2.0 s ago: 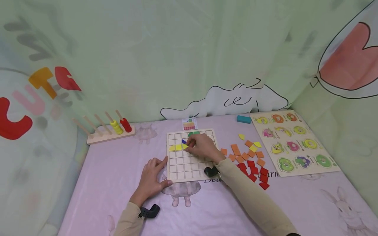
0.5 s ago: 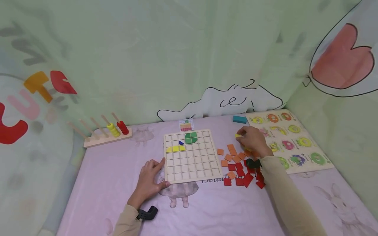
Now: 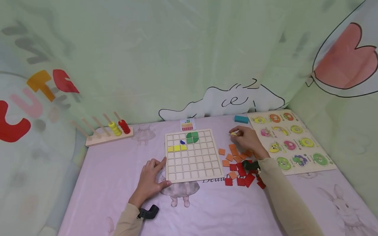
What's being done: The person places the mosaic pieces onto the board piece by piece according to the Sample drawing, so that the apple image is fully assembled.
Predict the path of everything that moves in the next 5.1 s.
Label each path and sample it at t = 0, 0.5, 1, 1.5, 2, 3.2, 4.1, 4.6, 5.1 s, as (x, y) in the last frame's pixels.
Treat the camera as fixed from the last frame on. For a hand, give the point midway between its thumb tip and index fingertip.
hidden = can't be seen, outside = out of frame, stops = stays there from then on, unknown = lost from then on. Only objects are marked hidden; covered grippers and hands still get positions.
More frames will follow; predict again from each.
yellow mosaic tile: (234, 133) (208, 137) (191, 146) stops
yellow mosaic tile: (251, 148) (251, 148) (251, 148) (251, 148) (251, 148) (251, 143) (201, 144) (198, 145) (197, 146)
right hand: (239, 134) (216, 137) (199, 146) (199, 147) (221, 138) (256, 145) (210, 144) (207, 145) (211, 143)

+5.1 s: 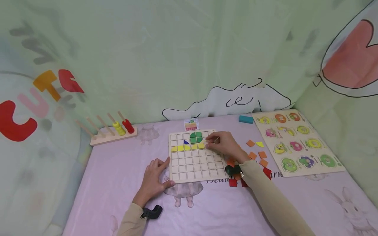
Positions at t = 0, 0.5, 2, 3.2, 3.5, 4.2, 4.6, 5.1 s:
yellow quarter-circle tile: (260, 144) hidden (239, 134) (209, 145) stops
right hand: (215, 143) (260, 138) (248, 134) (218, 146) (217, 146) (232, 140) (255, 139) (255, 143)

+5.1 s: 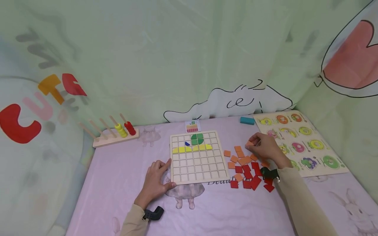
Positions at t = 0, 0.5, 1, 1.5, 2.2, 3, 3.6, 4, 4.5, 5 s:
orange square tile: (249, 144) (238, 137) (213, 152) (211, 153) stops
orange square tile: (238, 149) (238, 149) hidden hidden hidden (238, 148) (229, 145) (215, 154) (212, 159) (212, 159)
right hand: (257, 144) (245, 136) (221, 151) (221, 152) (225, 149) (247, 148) (238, 145) (225, 154) (222, 159) (225, 156)

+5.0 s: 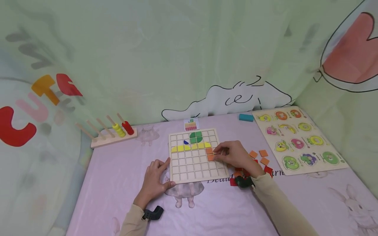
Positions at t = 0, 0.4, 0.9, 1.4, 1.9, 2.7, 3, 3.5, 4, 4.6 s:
orange square tile: (226, 151) (226, 151) (226, 151) (227, 148) (217, 154) (212, 162) (211, 156) (203, 155) stops
right hand: (224, 154) (240, 146) (235, 150) (234, 145) (226, 153) (221, 163) (221, 158) (214, 152) (210, 152) (210, 151)

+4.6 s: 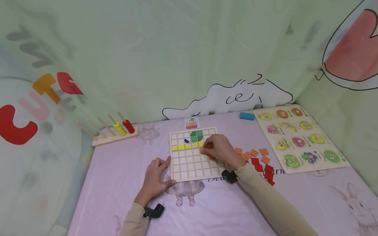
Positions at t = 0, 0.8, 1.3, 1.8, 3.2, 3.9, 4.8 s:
orange square tile: (239, 151) (239, 151) (239, 151) (234, 143) (205, 158) stops
right hand: (211, 150) (232, 143) (244, 150) (240, 142) (214, 158) (214, 155) (237, 148)

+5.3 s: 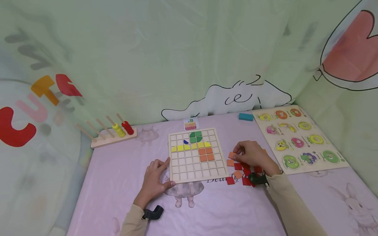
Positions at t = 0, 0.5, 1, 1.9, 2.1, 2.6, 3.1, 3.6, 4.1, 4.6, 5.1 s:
orange square tile: (233, 156) (223, 147) (200, 149) (195, 152) stops
orange square tile: (230, 163) (230, 163) (230, 163) (230, 163) (230, 163) (230, 163) (230, 163) (227, 157) (214, 149) (200, 152) (198, 159)
right hand: (241, 156) (230, 146) (208, 149) (205, 152) (208, 151) (224, 148) (235, 161) (234, 155) (220, 148) (209, 152) (206, 158)

